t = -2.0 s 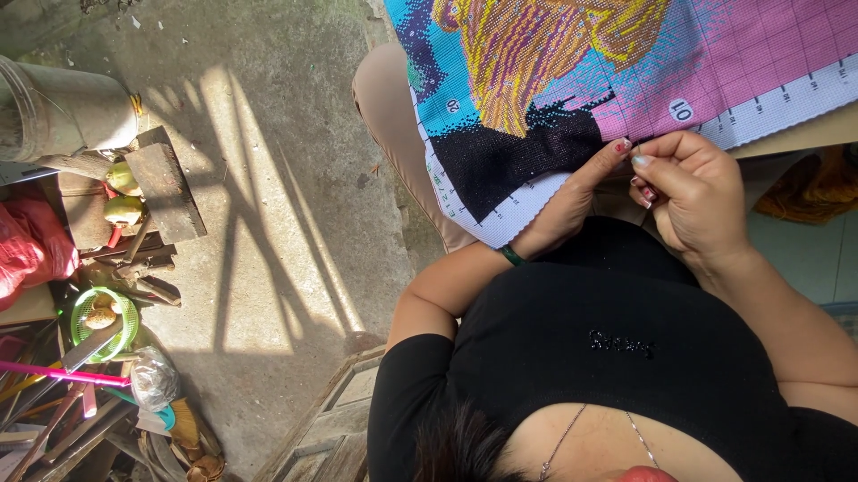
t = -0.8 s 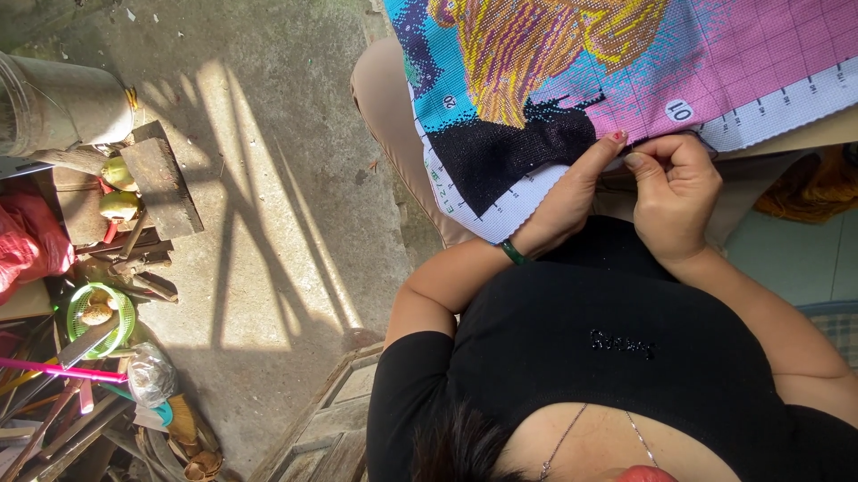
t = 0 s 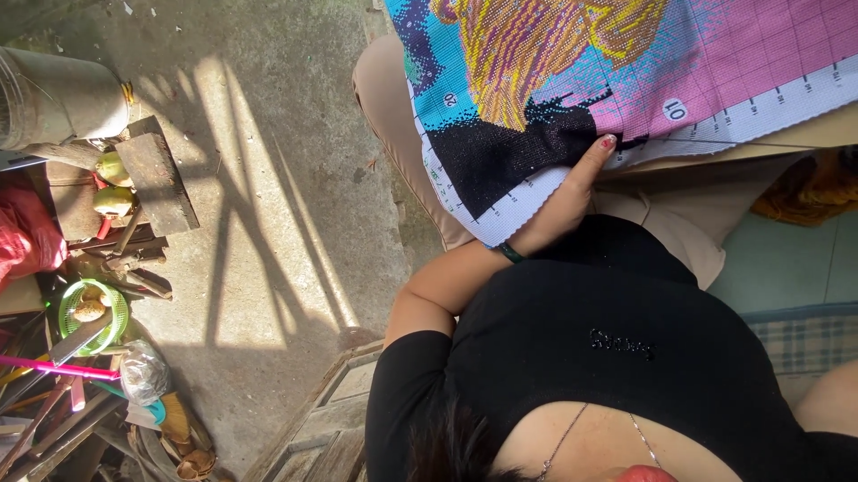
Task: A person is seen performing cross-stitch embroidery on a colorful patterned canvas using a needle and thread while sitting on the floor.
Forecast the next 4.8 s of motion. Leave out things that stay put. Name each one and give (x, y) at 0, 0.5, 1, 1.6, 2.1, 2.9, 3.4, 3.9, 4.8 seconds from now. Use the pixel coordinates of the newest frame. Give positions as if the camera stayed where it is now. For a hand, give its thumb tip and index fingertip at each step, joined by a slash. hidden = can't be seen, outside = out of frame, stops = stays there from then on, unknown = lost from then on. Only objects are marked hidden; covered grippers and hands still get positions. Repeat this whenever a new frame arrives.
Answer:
needle with black thread: (693, 135) (752, 132) (630, 157) (633, 154) (627, 153) (639, 145) hidden hidden (637, 158)
left hand: (615, 150)/(618, 137) (610, 155)/(621, 140) (613, 153)/(641, 162) (617, 152)/(648, 165) (612, 143)/(635, 144) (619, 158)/(642, 155) (629, 150)/(622, 128) (624, 156)/(627, 142) (624, 152)/(650, 175)

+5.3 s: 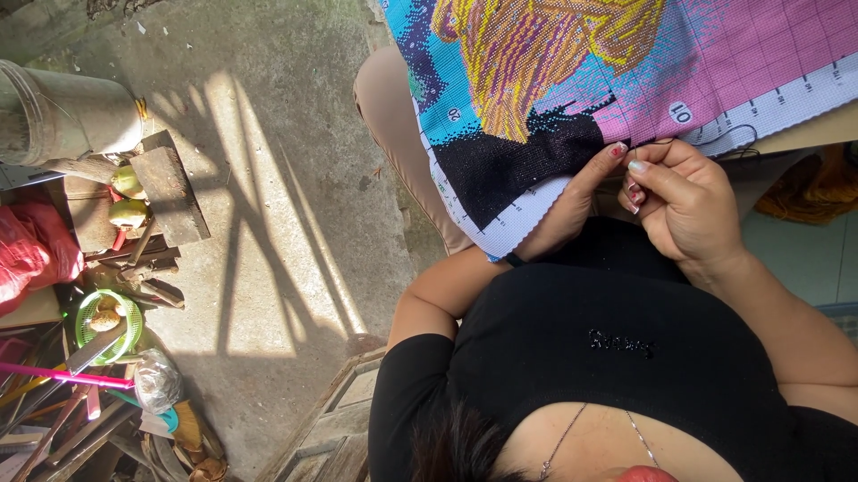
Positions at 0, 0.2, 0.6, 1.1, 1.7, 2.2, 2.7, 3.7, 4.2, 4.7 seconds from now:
left hand: (618, 150)/(641, 170) (617, 150)/(644, 168) (613, 142)/(640, 154) (608, 139)/(631, 142) (619, 149)/(647, 160) (617, 149)/(620, 138) (632, 147)/(626, 140) (621, 152)/(648, 170) (622, 153)/(650, 167) (612, 134)/(634, 138)
right hand: (638, 168)/(634, 157) (642, 165)/(637, 155) (629, 165)/(632, 159) (627, 158)/(634, 161) (643, 138)/(688, 100) unknown

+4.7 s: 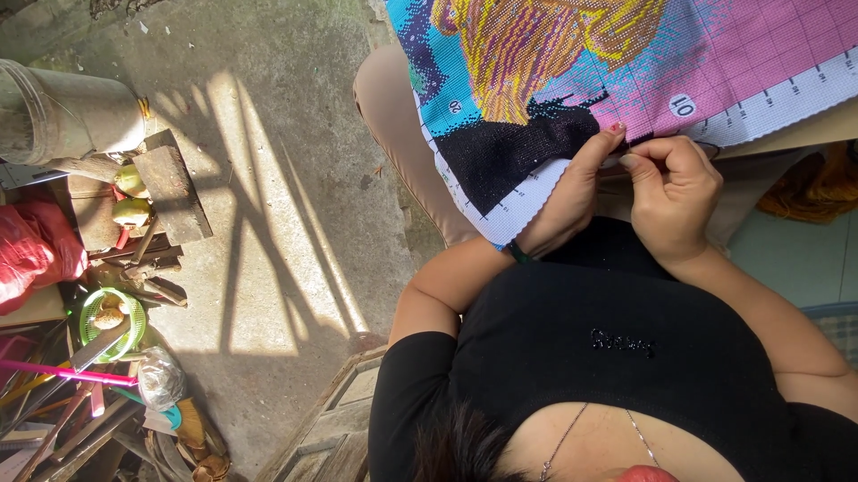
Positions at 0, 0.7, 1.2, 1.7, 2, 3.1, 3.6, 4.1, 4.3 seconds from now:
needle with black thread: (626, 149) (637, 135) (692, 136) (740, 136) (628, 162) (627, 149) stops
left hand: (613, 133)/(635, 137) (624, 146)/(648, 145) (623, 140)/(623, 131) (613, 146)/(628, 134) (610, 146)/(637, 167) (613, 150)/(644, 162) (608, 136)/(629, 143) (610, 134)/(629, 139) (611, 135)/(631, 136)
right hand: (630, 155)/(636, 158) (641, 129)/(651, 120) unknown

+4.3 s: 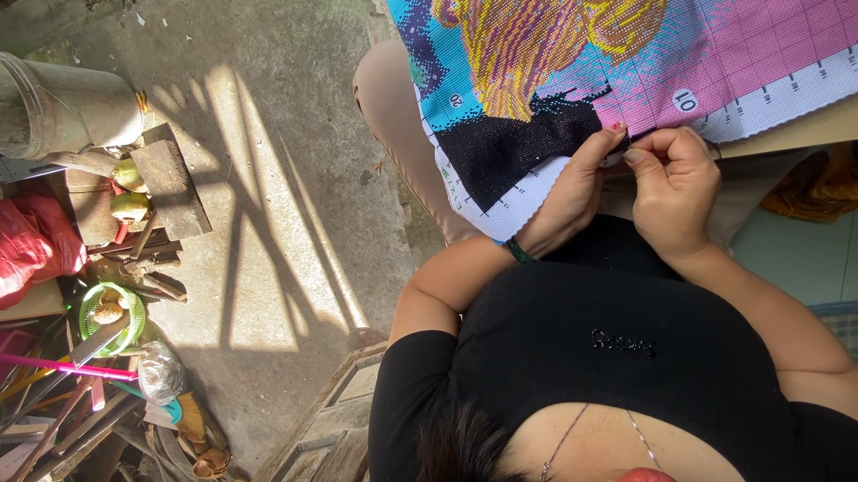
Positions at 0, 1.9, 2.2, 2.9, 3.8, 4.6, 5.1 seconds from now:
needle with black thread: (629, 143) (741, 130) (615, 175) (631, 149) (631, 147) (630, 130) (667, 134)
left hand: (615, 132)/(635, 134) (608, 142)/(629, 129) (604, 135)/(632, 148) (610, 141)/(633, 150) (616, 141)/(641, 150) (606, 137)/(638, 143) (609, 140)/(616, 133)
right hand: (633, 151)/(638, 154) (773, 109)/(775, 97) (653, 183)/(647, 179) (639, 160)/(639, 149) (640, 158)/(640, 151) (629, 129)/(637, 105) unknown

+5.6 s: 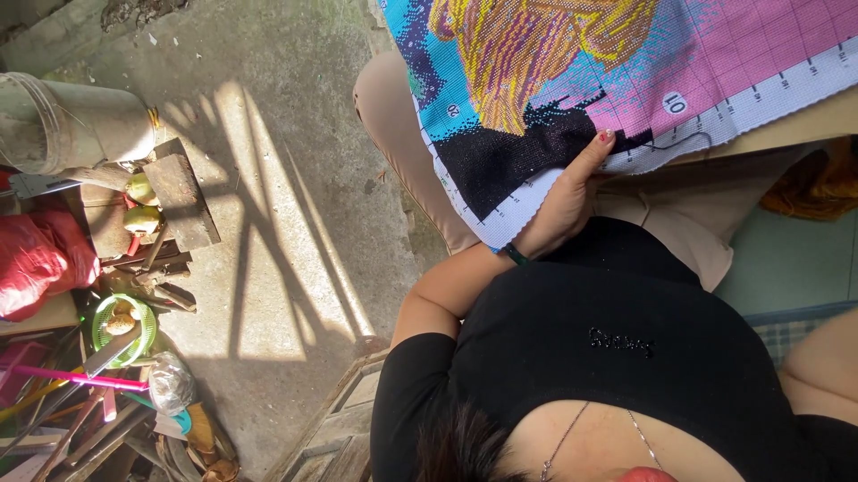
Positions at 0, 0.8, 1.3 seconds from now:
needle with black thread: (697, 141) (627, 154) (632, 151)
left hand: (610, 140)/(621, 125) (600, 144)/(629, 151) (604, 146)/(636, 149)
right hand: (818, 149)/(810, 136) (635, 166)/(635, 155) (638, 164)/(640, 157)

